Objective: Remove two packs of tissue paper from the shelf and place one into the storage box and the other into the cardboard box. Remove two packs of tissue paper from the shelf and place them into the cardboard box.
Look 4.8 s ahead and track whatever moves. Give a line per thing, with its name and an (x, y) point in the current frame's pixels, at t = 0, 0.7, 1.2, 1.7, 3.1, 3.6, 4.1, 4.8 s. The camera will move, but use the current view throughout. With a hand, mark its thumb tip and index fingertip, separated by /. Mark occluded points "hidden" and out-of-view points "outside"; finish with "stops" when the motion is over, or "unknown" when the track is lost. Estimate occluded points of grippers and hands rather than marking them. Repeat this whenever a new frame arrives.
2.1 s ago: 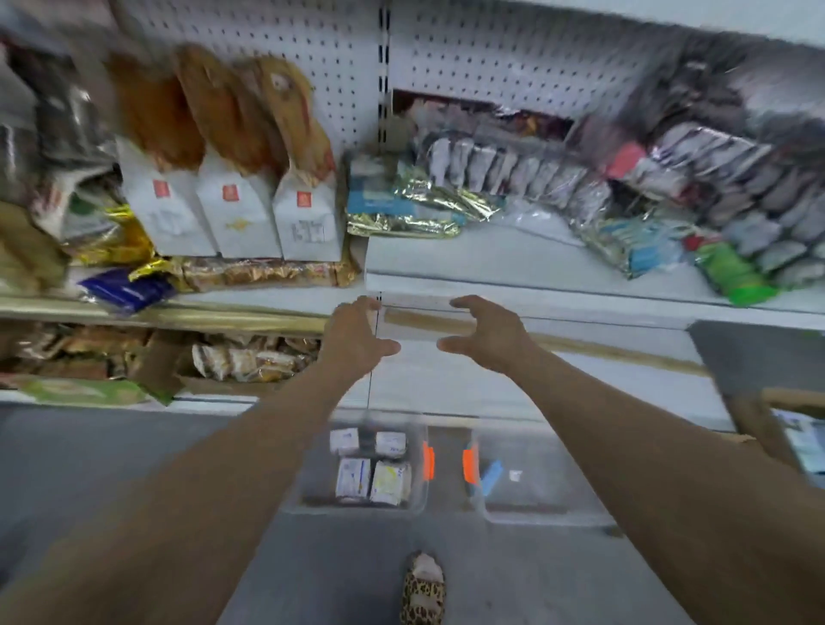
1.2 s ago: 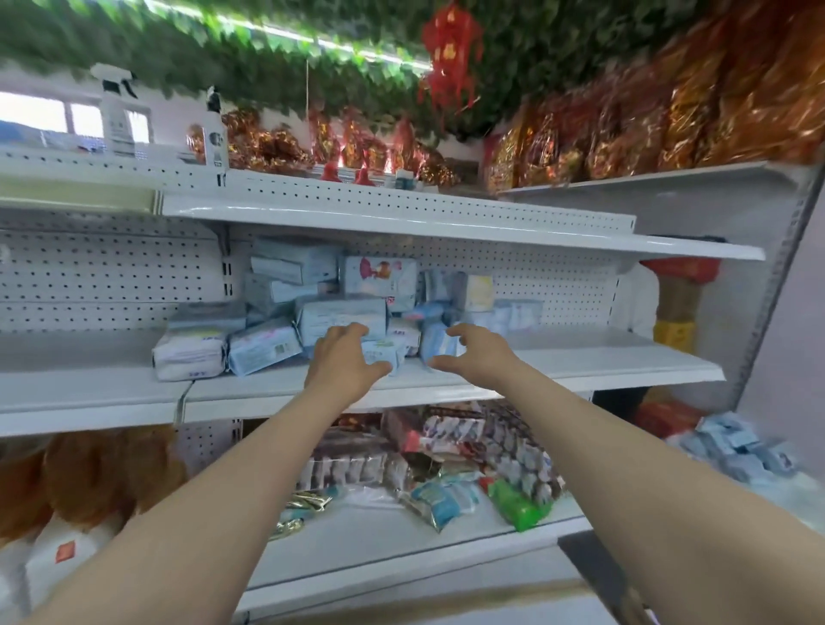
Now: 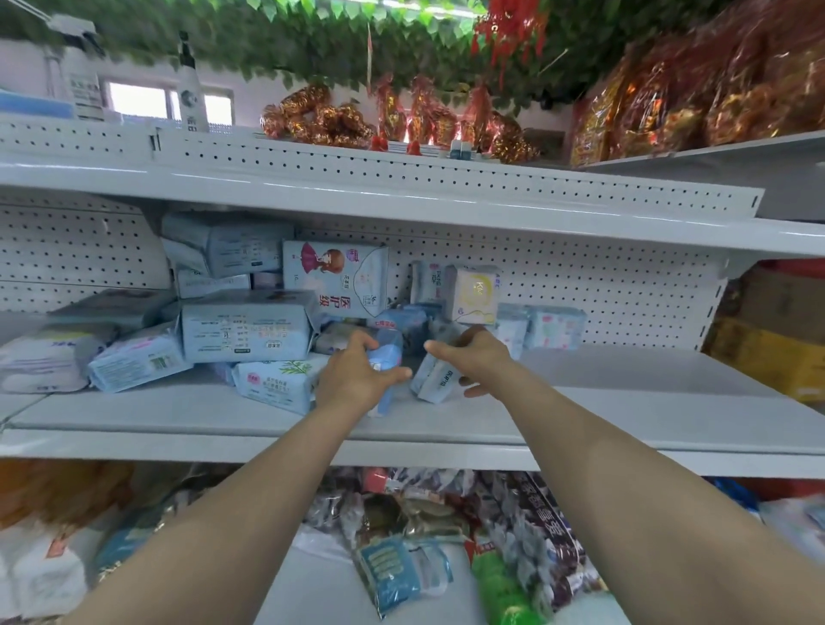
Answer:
bright blue tissue pack: (384, 363) (393, 457) outside outside outside outside outside outside
pale tissue pack with green bamboo print: (437, 374) (482, 453) outside outside outside outside outside outside
left hand: (413, 368)/(375, 350) (384, 475)/(368, 471) outside outside outside outside outside outside
right hand: (425, 342)/(454, 347) (494, 499)/(496, 474) outside outside outside outside outside outside

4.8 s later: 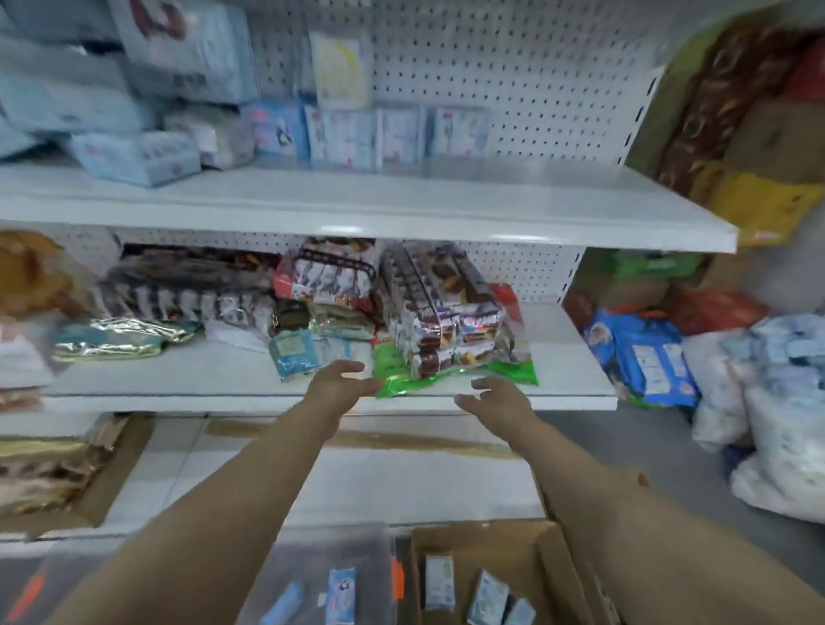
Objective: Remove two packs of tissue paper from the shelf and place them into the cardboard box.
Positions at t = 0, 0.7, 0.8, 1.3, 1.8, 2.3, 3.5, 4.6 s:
pale blue tissue pack with pink print: (342, 137) (342, 137) (342, 137) (342, 137) (342, 137) (345, 138) (395, 150) (480, 466)
pale blue tissue pack with pink print: (400, 135) (400, 135) (400, 135) (400, 135) (400, 135) (400, 139) (470, 146) (553, 456)
left hand: (383, 382)/(366, 372) (401, 167)/(365, 103) (393, 167)/(350, 114) (345, 132)/(301, 114) (348, 117)/(314, 94) (347, 107)/(337, 108) (399, 124)/(356, 153) (488, 481)/(492, 485)
right hand: (454, 396)/(471, 386) (524, 178)/(540, 135) (504, 169)/(521, 133) (410, 118)/(437, 109) (387, 92)/(409, 89) (389, 124)/(407, 118) (473, 133)/(486, 157) (566, 462)/(562, 470)

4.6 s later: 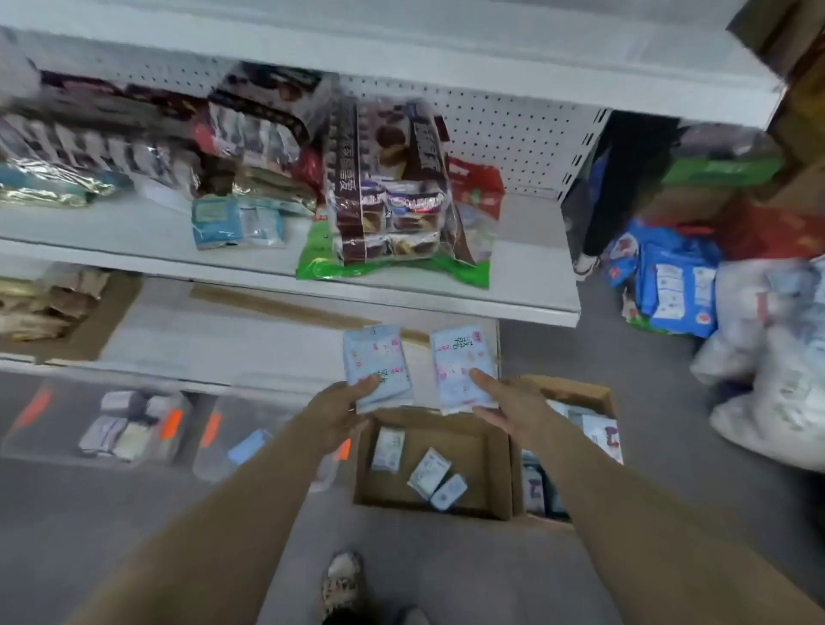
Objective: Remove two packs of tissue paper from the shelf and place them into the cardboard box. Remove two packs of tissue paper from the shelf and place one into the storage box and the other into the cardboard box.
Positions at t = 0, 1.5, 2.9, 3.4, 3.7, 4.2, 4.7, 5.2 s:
pale blue tissue pack with pink print: (376, 366) (394, 444) stops
pale blue tissue pack with pink print: (463, 369) (422, 453) stops
left hand: (377, 382)/(383, 387) (391, 449)/(380, 451) (376, 226)/(355, 172) outside outside outside outside outside
right hand: (471, 376)/(471, 383) (424, 461)/(428, 467) (443, 252)/(450, 202) outside outside outside outside outside

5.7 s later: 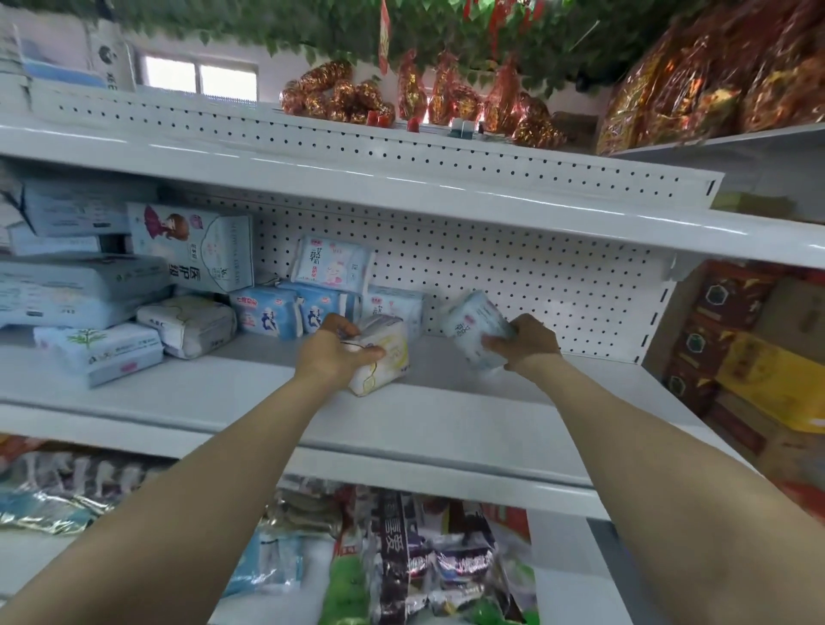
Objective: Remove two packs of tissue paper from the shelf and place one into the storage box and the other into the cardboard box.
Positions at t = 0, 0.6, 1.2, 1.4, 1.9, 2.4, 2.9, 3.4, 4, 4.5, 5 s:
white and yellow tissue pack: (379, 354) (407, 492) outside outside outside outside outside outside outside outside outside
pale blue tissue pack with pink print: (477, 330) (528, 463) outside outside outside outside outside outside hidden hidden hidden
left hand: (381, 352)/(354, 338) (415, 487)/(358, 493) outside outside outside outside outside outside outside outside outside
right hand: (481, 341)/(505, 340) (560, 483)/(559, 490) outside outside outside outside outside outside outside outside outside

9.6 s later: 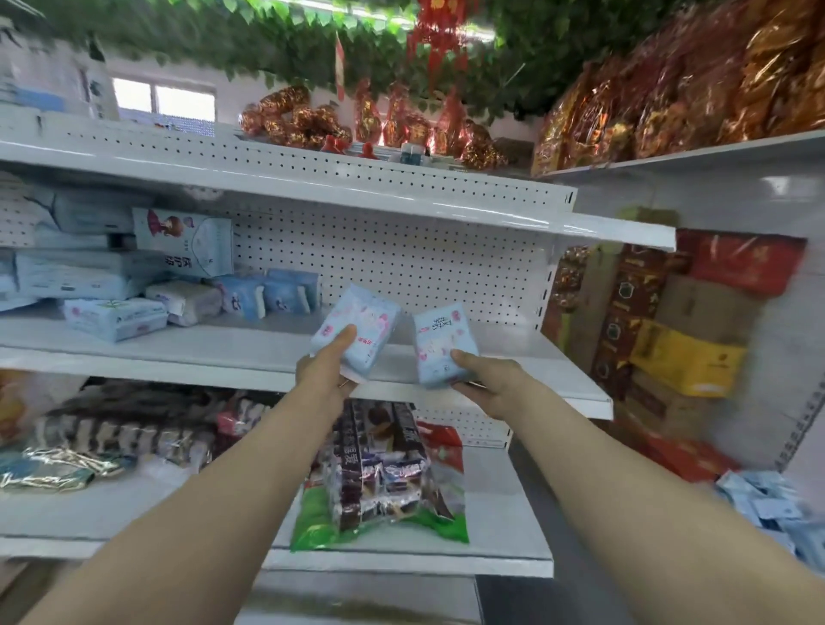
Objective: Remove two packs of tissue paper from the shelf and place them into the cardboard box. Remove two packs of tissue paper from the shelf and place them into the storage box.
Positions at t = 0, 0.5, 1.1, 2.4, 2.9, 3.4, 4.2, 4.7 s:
pale blue tissue pack with pink print: (356, 330) (437, 496) outside outside outside outside hidden hidden
pale blue tissue pack with pink print: (445, 343) (533, 497) outside outside outside outside hidden hidden
left hand: (357, 332)/(344, 344) (447, 507)/(433, 516) outside outside outside outside (474, 478)/(449, 436) (384, 352)/(345, 331)
right hand: (448, 356)/(455, 364) (548, 517)/(542, 520) outside outside outside outside (521, 483)/(519, 439) (449, 339)/(450, 331)

